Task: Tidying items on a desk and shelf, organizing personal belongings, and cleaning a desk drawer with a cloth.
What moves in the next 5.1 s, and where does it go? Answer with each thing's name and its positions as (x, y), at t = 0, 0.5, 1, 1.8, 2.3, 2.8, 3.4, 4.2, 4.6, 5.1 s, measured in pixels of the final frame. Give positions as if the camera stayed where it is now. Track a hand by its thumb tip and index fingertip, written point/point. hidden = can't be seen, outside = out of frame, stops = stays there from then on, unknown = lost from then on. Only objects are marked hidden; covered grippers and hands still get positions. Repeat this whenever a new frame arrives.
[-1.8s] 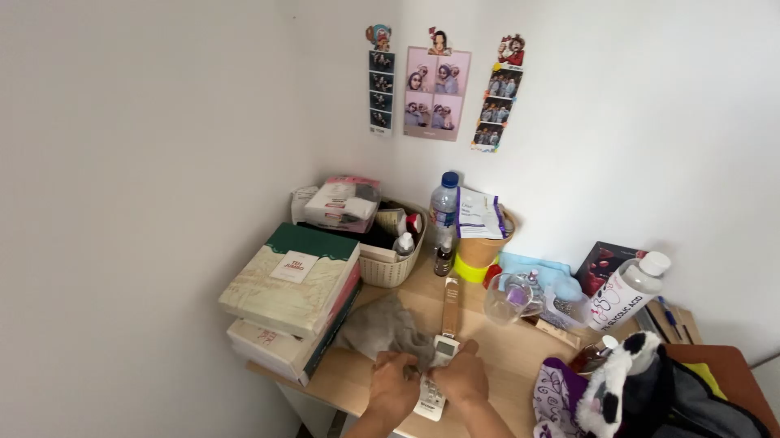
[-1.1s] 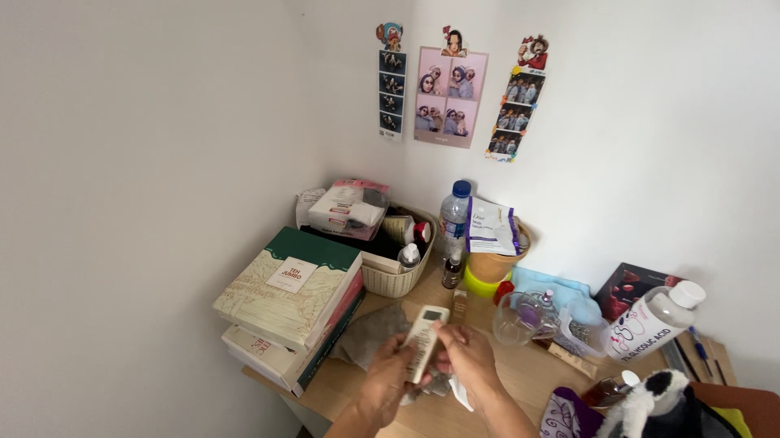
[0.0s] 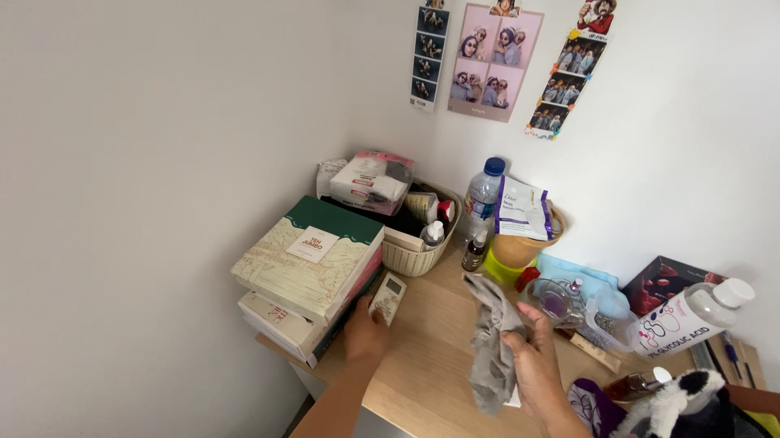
gray cloth: (494, 341) (521, 343) (536, 347) hidden hidden (558, 383) stops
small white tissue: (513, 397) (513, 397) (508, 378) (419, 201) (402, 207) (401, 217) stops
slim tan cosmetic box: (486, 307) (486, 307) (486, 307) (468, 206) (426, 201) (419, 207) stops
clear glass mug: (544, 302) (544, 302) (544, 302) (544, 302) (544, 302) (544, 302) (535, 305) (514, 299) (495, 295) (458, 296)
small clear container of pins: (606, 326) (606, 326) (606, 326) (606, 326) (606, 326) hidden hidden (600, 325) (592, 317) (523, 313)
left hand: (379, 310)/(373, 298) (414, 328)/(416, 307) (480, 383)/(476, 370) (398, 220)/(406, 211) (395, 225)/(397, 208) (453, 253)/(466, 247) (489, 327)/(497, 312) (531, 322)/(530, 320) (476, 317)/(487, 330) (442, 319)/(451, 328)
right hand: (505, 336)/(515, 306) (523, 338)/(520, 307) (542, 378)/(548, 346) (456, 239)/(469, 219) (436, 230)/(442, 209) (521, 265)/(507, 253) (539, 318)/(548, 300) (579, 307)/(576, 291) (582, 348)/(591, 300) (504, 347)/(511, 297)

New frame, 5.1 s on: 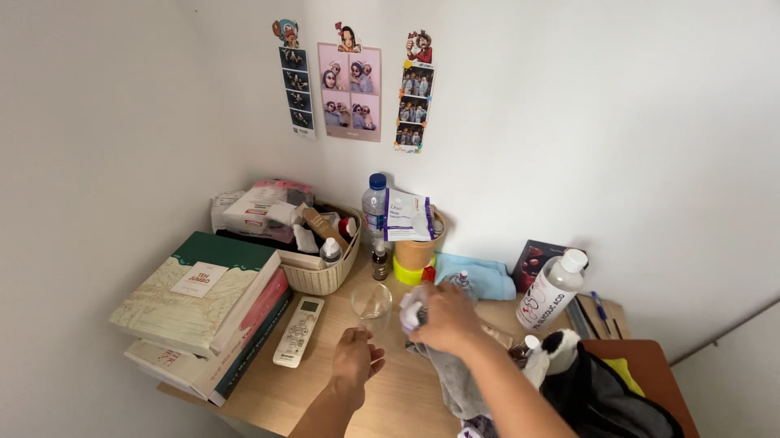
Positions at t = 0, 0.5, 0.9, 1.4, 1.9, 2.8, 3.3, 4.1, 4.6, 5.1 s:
clear glass mug: (372, 305) (348, 316) (353, 326) (362, 328) stops
small clear container of pins: (416, 311) (385, 314) (399, 319) (399, 319) (399, 319) (399, 319) (399, 319) (419, 365) (396, 395) (385, 368)
pink container lid: hidden hidden hidden hidden (524, 427) (409, 287) (398, 307) (419, 353) (393, 393) (383, 361)
black and white fluffy headband: (550, 356) (550, 356) (550, 356) (533, 400) (541, 364) stops
left hand: (364, 330)/(375, 337) (349, 344)/(362, 351) (354, 355)/(369, 366) (419, 408)/(419, 407) outside/(498, 412) (393, 360)/(406, 348) (388, 357)/(387, 335) (411, 337)/(425, 342) (389, 367)/(405, 364) (379, 340)/(385, 340)
right hand: (415, 346)/(420, 298) (385, 333)/(403, 288) (469, 344)/(464, 344) (545, 392)/(537, 398) outside/(519, 407) (428, 292)/(429, 281) (428, 338)/(425, 315) (418, 390)/(434, 332) (424, 356)/(415, 359) (404, 336)/(402, 337)

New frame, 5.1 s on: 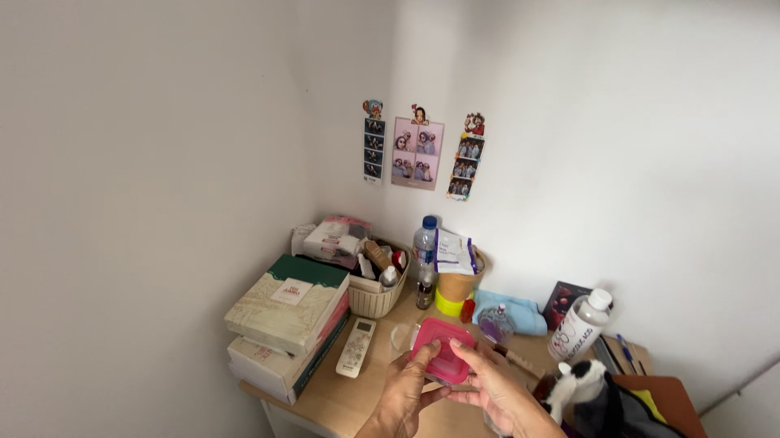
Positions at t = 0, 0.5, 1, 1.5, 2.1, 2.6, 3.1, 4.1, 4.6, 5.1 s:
small clear container of pins: (441, 361) (434, 312) (415, 312) (430, 307) stops
pink container lid: (444, 350) (436, 299) (416, 303) (426, 303) stops
glycolic acid bottle: (579, 326) (579, 326) (579, 326) (579, 326) (571, 325) (510, 297) (477, 290) outside outside outside
left hand: (434, 341)/(434, 348) (414, 324)/(419, 329) (406, 345)/(413, 346) (455, 339)/(468, 343) (503, 351)/(506, 347) (457, 351)/(457, 343) (476, 332)/(449, 304) (713, 24)/outside outside outside
right hand: (454, 340)/(448, 346) (438, 295)/(440, 300) (415, 300)/(422, 310) (503, 308)/(498, 308) (561, 328)/(583, 297) (501, 299)/(512, 267) (478, 288)/(492, 244) outside outside outside

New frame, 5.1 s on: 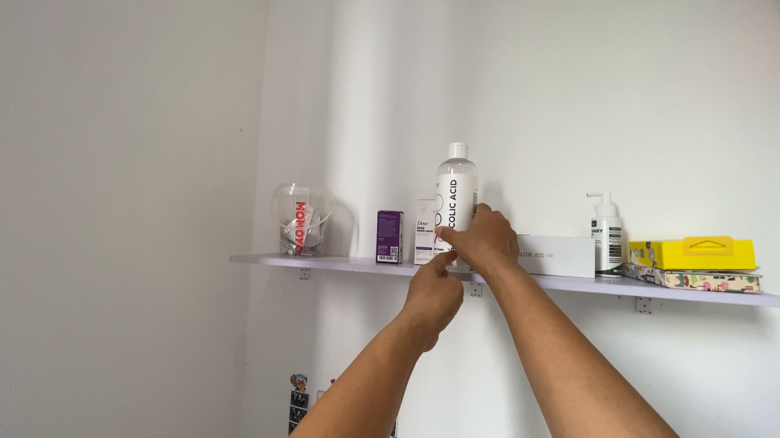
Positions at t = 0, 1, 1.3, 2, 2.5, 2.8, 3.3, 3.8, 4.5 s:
left hand: (448, 299)/(450, 259) outside/(481, 427) outside outside outside outside outside outside outside
right hand: (436, 236)/(467, 229) (482, 432)/(473, 419) outside outside outside outside/(450, 437) outside outside outside

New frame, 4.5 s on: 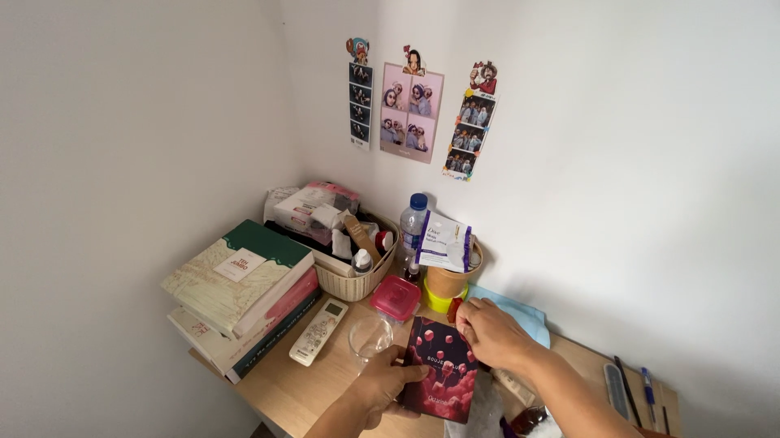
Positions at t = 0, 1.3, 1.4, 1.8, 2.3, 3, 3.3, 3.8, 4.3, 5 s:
pink container lid: (396, 298) (394, 291) (393, 292) (395, 296) (399, 296) (401, 282) (397, 287) (397, 300) (393, 304) (390, 292)
dark box with red bubble print: (440, 369) (417, 365) stops
left hand: (428, 369)/(417, 359) (381, 300)/(373, 300) (385, 303)/(375, 303) (374, 301)/(373, 305) (385, 290)/(383, 295) (377, 300)/(379, 300) (379, 296)/(382, 299) (380, 305)/(385, 298) (381, 305)/(380, 311) (378, 301)/(378, 303)
right hand: (468, 331)/(467, 333) (415, 303)/(404, 284) (403, 307)/(401, 282) (394, 321)/(407, 278) (400, 323)/(415, 274) (395, 305)/(407, 283) (396, 295)/(402, 296) (401, 326)/(411, 280) (396, 335)/(408, 287) (391, 318)/(403, 281)

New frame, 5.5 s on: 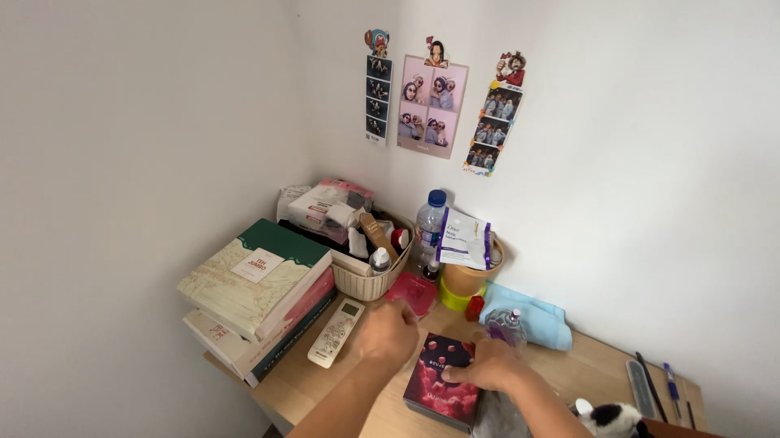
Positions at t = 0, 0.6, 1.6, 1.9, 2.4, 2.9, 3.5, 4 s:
gray cloth: (496, 416) (496, 416) (491, 395) (445, 359) (498, 423) hidden hidden hidden
dark box with red bubble print: (442, 380) (459, 380) (444, 401) (428, 400) (453, 398) (526, 290) hidden hidden
left hand: (406, 326)/(411, 324) (449, 380)/(434, 338) (419, 400)/(417, 353) (410, 389)/(419, 354) (429, 393)/(422, 343) (450, 285)/(441, 249) outside unknown
right hand: (448, 378)/(475, 342) (485, 357)/(478, 318) (492, 372)/(482, 341) (456, 366)/(445, 330) (505, 389)/(497, 351) (551, 307)/(554, 253) unknown

